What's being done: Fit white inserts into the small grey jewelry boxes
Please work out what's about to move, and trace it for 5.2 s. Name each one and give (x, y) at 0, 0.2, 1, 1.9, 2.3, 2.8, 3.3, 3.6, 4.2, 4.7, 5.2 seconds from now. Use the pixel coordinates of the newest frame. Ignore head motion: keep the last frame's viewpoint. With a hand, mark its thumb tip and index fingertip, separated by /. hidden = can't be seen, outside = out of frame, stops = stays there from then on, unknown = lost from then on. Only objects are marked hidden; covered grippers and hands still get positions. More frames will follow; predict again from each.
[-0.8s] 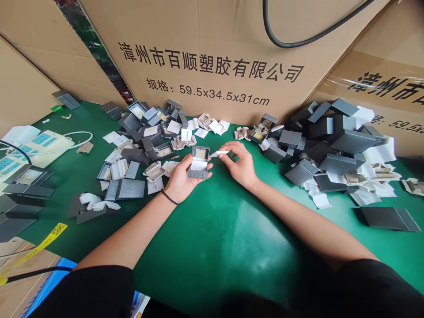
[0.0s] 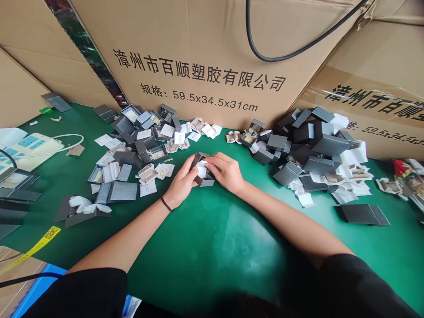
small grey hinged jewelry box: (203, 170) (204, 171) (198, 172) (119, 140) (168, 159) (182, 165) stops
flat white insert pad: (202, 165) (204, 165) (195, 162) (110, 132) (170, 148) (185, 155) (187, 158) (181, 155) (185, 160) stops
folded white insert: hidden hidden hidden (152, 174) (198, 156) (205, 154) (203, 154) (199, 156) (202, 160) stops
left hand: (199, 167)/(200, 155) (200, 167)/(202, 156) (197, 166)/(197, 157) (111, 134)/(122, 132) (161, 144)/(180, 141) (180, 153)/(193, 149) (186, 153)/(196, 155) (179, 150)/(188, 152) (181, 155)/(192, 157) stops
right hand: (209, 165)/(204, 161) (209, 165)/(207, 161) (207, 172)/(197, 162) (154, 180)/(157, 175) (206, 154)/(203, 153) (215, 152)/(210, 147) (213, 152)/(206, 145) (205, 164)/(204, 149) (210, 164)/(206, 154) (209, 168)/(203, 154) (206, 172)/(202, 153)

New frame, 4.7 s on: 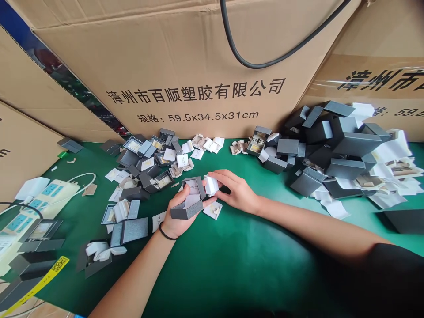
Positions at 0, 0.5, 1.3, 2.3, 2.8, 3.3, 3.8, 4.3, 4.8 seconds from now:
small grey hinged jewelry box: (189, 199) (187, 196) (181, 189) (199, 186) (202, 184) (203, 183) (200, 184) stops
flat white insert pad: (192, 187) (190, 186) (179, 180) hidden hidden hidden hidden hidden hidden
folded white insert: (211, 185) (209, 185) (215, 178) (211, 184) (210, 183) (212, 182) (212, 186) (208, 185) (206, 186)
left hand: (188, 184)/(201, 181) (186, 182)/(198, 180) (170, 179)/(178, 168) (203, 194)/(195, 171) (204, 194)/(196, 170) (206, 194)/(197, 169) (202, 193)/(194, 169) stops
right hand: (217, 192)/(209, 176) (215, 198)/(207, 176) (217, 188)/(212, 173) (213, 194)/(208, 176) (212, 196)/(207, 176) (212, 193)/(208, 175) (214, 198)/(208, 179) (216, 195)/(209, 181) (218, 198)/(207, 188)

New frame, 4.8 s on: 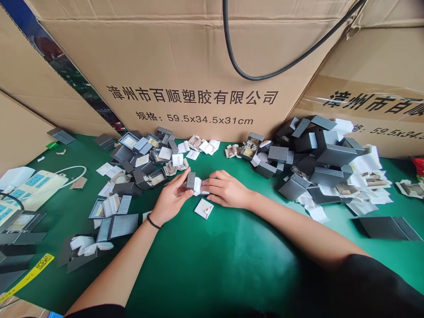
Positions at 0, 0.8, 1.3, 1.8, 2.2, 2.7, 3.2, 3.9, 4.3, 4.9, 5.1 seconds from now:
small grey hinged jewelry box: (191, 183) (195, 186) (193, 182) (196, 183) (197, 185) (198, 185) (196, 185) (193, 184) (187, 186) (200, 182) (195, 188)
folded white insert: (199, 186) (201, 190) (204, 185) (207, 187) (207, 191) (207, 193) (203, 194) (197, 192) (188, 187) (203, 184) (200, 190)
left hand: (193, 192)/(188, 169) (195, 194)/(193, 171) (196, 192)/(189, 170) (198, 194)/(192, 170) (197, 194)/(192, 171) (198, 195)/(195, 171) (196, 193)/(193, 171) (192, 189)/(190, 170) (179, 181)/(183, 168) (192, 189)/(201, 186) (195, 192)/(200, 194)
right hand: (210, 198)/(200, 189) (212, 202)/(205, 195) (205, 195)/(206, 179) (206, 192)/(201, 182) (206, 197)/(202, 188) (208, 198)/(203, 193) (205, 197)/(202, 193) (203, 203)/(196, 195) (202, 206)/(195, 191) (214, 194)/(207, 186) (211, 199)/(203, 191)

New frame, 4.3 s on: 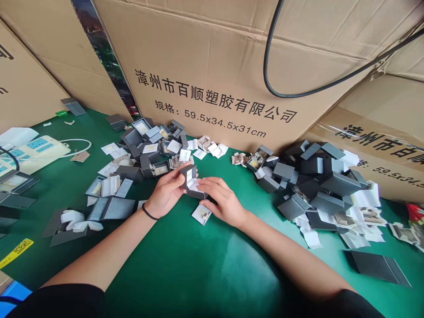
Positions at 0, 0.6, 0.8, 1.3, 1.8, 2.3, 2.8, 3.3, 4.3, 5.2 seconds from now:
small grey hinged jewelry box: (191, 182) (206, 181) (200, 185) (197, 187) (209, 188) (201, 188) (201, 188) (199, 187) (206, 183) (210, 201)
folded white insert: (193, 184) (208, 183) (204, 189) (200, 190) (210, 194) (203, 194) (203, 193) (202, 193) (207, 189) hidden
left hand: (186, 175)/(190, 164) (197, 186)/(206, 185) (200, 189)/(203, 193) (199, 189)/(198, 186) (205, 194)/(207, 185) (204, 193)/(204, 184) (207, 197)/(205, 187) (204, 193)/(206, 186) (207, 195)/(206, 185) (199, 204)/(216, 195)
right hand: (203, 205)/(198, 188) (217, 196)/(211, 186) (213, 200)/(207, 190) (214, 189)/(210, 178) (213, 184)/(212, 184) (206, 188)/(205, 190) (209, 187)/(208, 192) (207, 191)/(206, 190) (212, 185)/(209, 182) (210, 193)/(209, 191)

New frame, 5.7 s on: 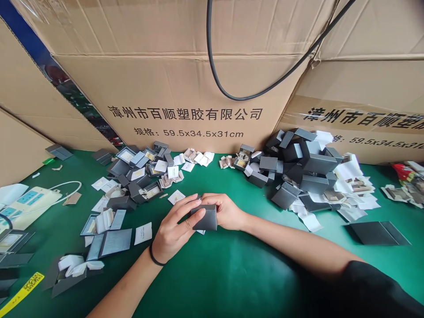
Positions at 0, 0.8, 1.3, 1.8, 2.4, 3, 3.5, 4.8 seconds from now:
small grey hinged jewelry box: (204, 217) (199, 206) (272, 203) (337, 225) hidden hidden hidden hidden
small grey hinged jewelry box: hidden hidden hidden hidden hidden (155, 188) (172, 209) (206, 174)
folded white insert: hidden hidden hidden hidden hidden hidden (191, 169) (224, 164)
left hand: (196, 221)/(207, 212) (195, 217)/(201, 198) (273, 224)/(284, 201) (331, 241)/(354, 225) (160, 197)/(153, 181) (141, 183)/(161, 171) (160, 194)/(180, 185) (201, 167)/(203, 165)
right hand: (200, 218)/(199, 216) (197, 220)/(188, 198) (274, 213)/(269, 190) (366, 240)/(356, 205) (204, 223)/(203, 204) (198, 163)/(194, 159) (191, 173)/(194, 170) (225, 162)/(222, 163)

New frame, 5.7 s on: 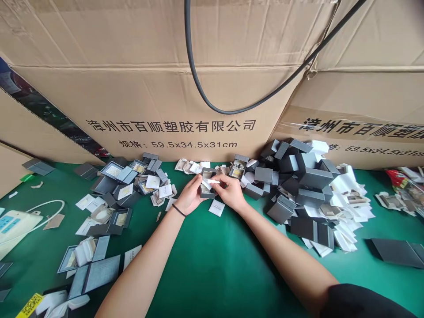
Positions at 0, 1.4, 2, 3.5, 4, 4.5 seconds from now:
folded white insert: (210, 183) (202, 180) (201, 179) (208, 183) stops
left hand: (202, 176)/(208, 175) (194, 172)/(204, 169) (196, 173)/(205, 170) (203, 177)/(206, 168) (204, 177)/(206, 168) (200, 177)/(207, 170)

